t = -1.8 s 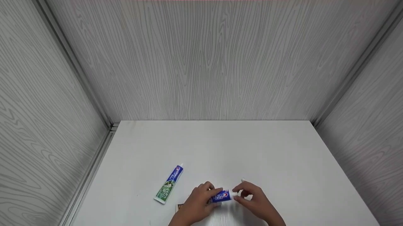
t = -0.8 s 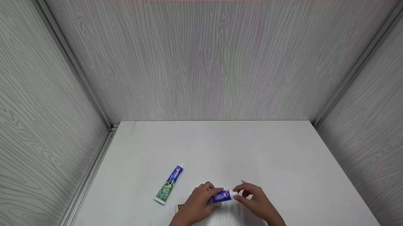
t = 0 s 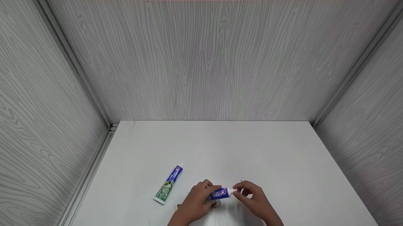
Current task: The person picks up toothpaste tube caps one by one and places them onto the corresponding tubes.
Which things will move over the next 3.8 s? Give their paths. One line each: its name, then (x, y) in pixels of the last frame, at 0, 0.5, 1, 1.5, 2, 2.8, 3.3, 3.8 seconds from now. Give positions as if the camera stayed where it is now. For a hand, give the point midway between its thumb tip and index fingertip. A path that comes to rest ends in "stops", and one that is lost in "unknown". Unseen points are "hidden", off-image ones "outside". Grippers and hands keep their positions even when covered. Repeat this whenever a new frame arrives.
blue and green toothpaste tube: (210, 195) (204, 190) (200, 191) stops
small white toothpaste cap: (233, 191) (224, 186) (220, 186) stops
left hand: (217, 190) (208, 185) (204, 187) (203, 188) (204, 187) (189, 176) (181, 173) (176, 171)
right hand: (230, 187) (235, 183) (237, 183) (239, 181) (241, 179) stops

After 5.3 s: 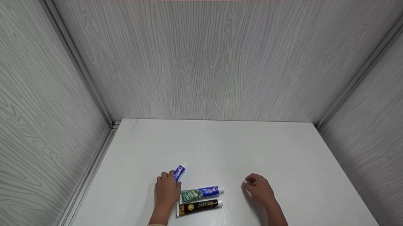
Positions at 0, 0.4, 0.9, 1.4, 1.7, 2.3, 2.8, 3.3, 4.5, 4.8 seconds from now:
blue and green toothpaste tube: (171, 183) (171, 183) (173, 183) (181, 182) (189, 182) (200, 187) (204, 190) stops
small white toothpaste cap: (245, 181) (245, 182) (246, 182) (245, 182) (243, 182) (239, 182) (234, 186) (233, 187) stops
left hand: (175, 173) (175, 173) (178, 173) (187, 173) (195, 175) (207, 182) (211, 184) (212, 185) stops
right hand: (241, 179) (241, 180) (243, 180) (240, 180) (238, 179) (235, 179) (230, 183) stops

